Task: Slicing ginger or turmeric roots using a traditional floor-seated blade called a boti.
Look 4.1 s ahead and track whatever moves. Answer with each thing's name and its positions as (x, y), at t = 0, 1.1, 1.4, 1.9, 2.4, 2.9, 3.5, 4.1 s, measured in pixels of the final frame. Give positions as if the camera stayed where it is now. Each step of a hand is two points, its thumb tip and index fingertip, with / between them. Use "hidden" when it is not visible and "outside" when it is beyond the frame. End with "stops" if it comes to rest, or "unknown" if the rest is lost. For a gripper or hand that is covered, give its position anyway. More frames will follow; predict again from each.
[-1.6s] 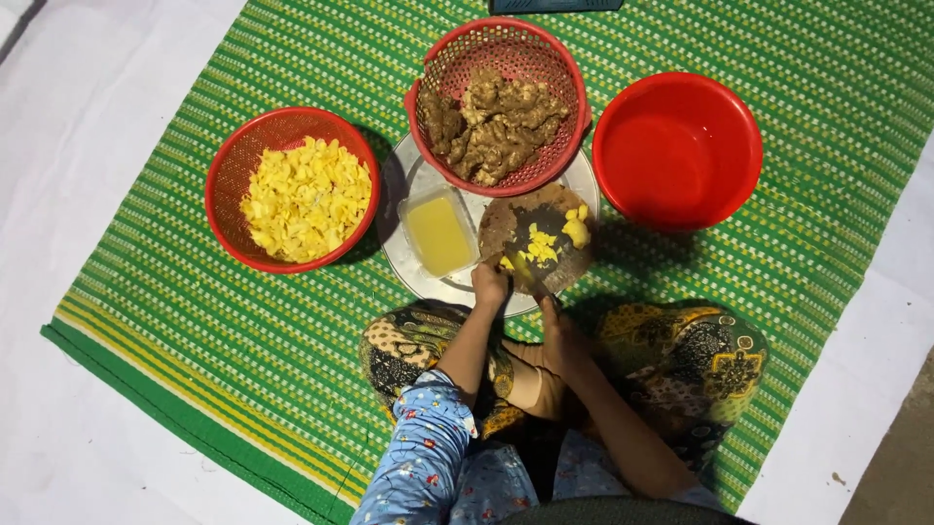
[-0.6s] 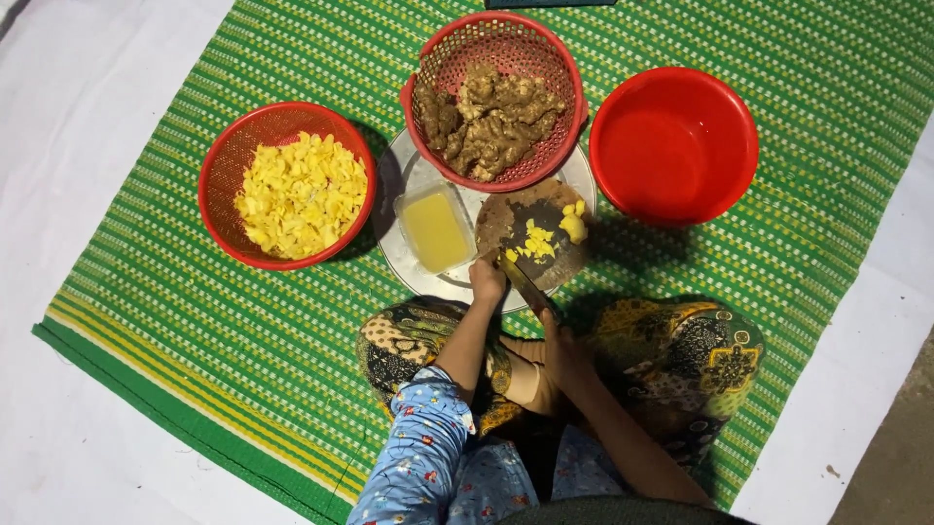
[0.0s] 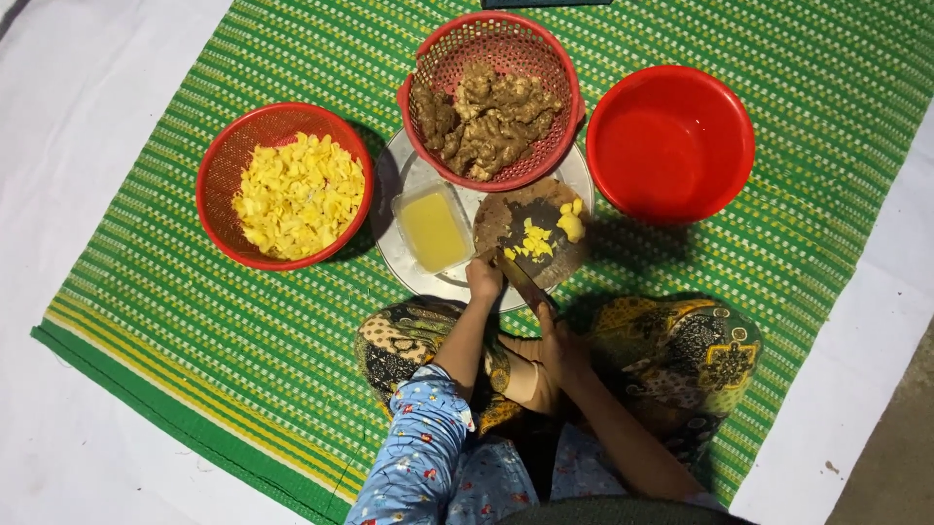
right hand: (542, 329)/(543, 308) (542, 330)/(539, 297) (545, 336)/(542, 303) (544, 334)/(542, 300) (542, 339)/(541, 304) (532, 324)/(539, 294) (520, 299)/(535, 294) (525, 311)/(538, 301)

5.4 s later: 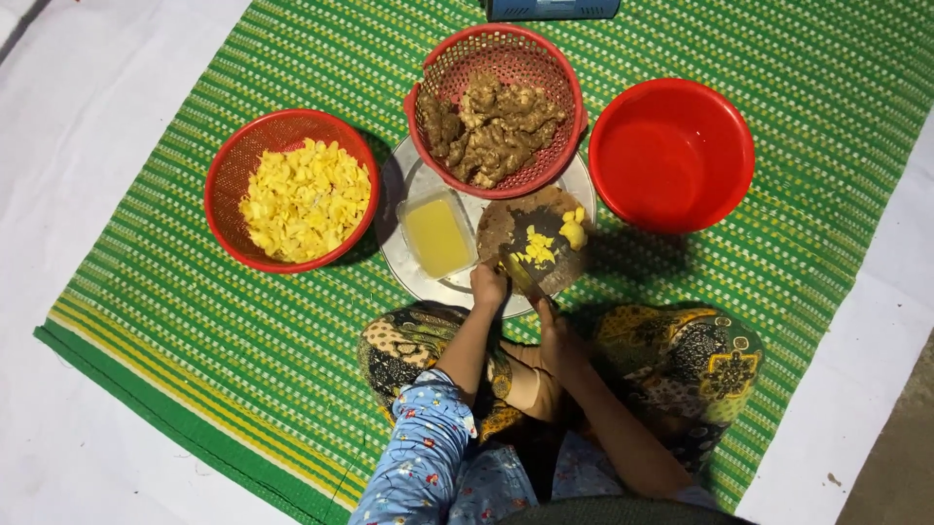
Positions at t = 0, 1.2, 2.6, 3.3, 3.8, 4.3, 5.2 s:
right hand: (545, 332)/(543, 298) (557, 329)/(556, 306) (552, 342)/(549, 316) (539, 341)/(540, 311) (530, 339)/(534, 317) (540, 340)/(543, 315) (528, 320)/(546, 308)

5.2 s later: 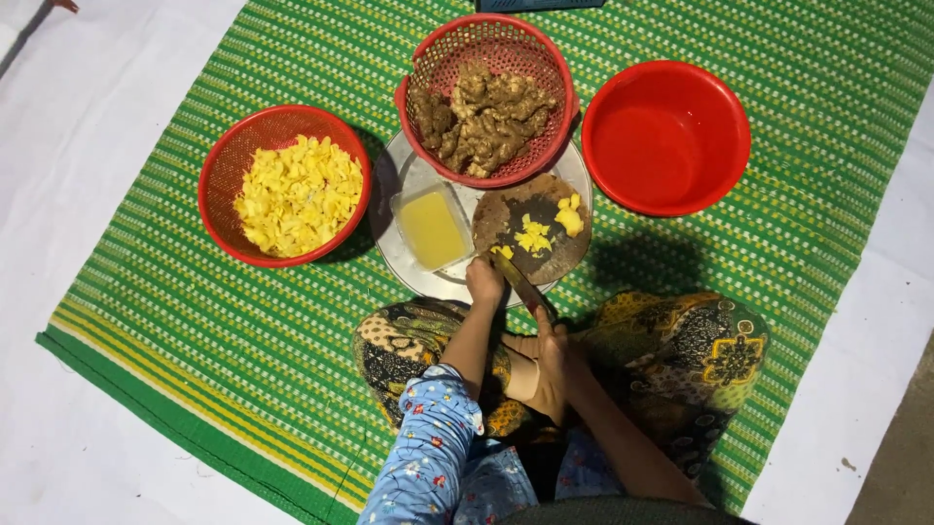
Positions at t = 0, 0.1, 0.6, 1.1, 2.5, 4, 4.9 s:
right hand: (525, 313)/(544, 301) (525, 326)/(541, 306) (535, 334)/(535, 301) (532, 336)/(537, 299) (534, 332)/(532, 293) (535, 325)/(540, 293) (537, 339)/(536, 311)

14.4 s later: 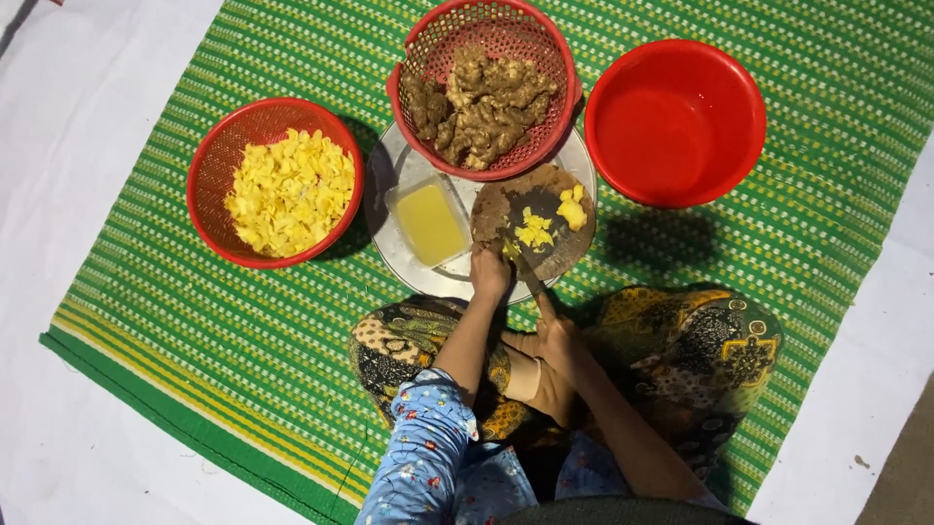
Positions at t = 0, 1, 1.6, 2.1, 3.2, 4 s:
left hand: (501, 260)/(505, 246) (499, 259)/(496, 247) (495, 262)/(497, 249) (496, 262)/(496, 248) (509, 260)/(501, 253) (516, 241)/(496, 220)

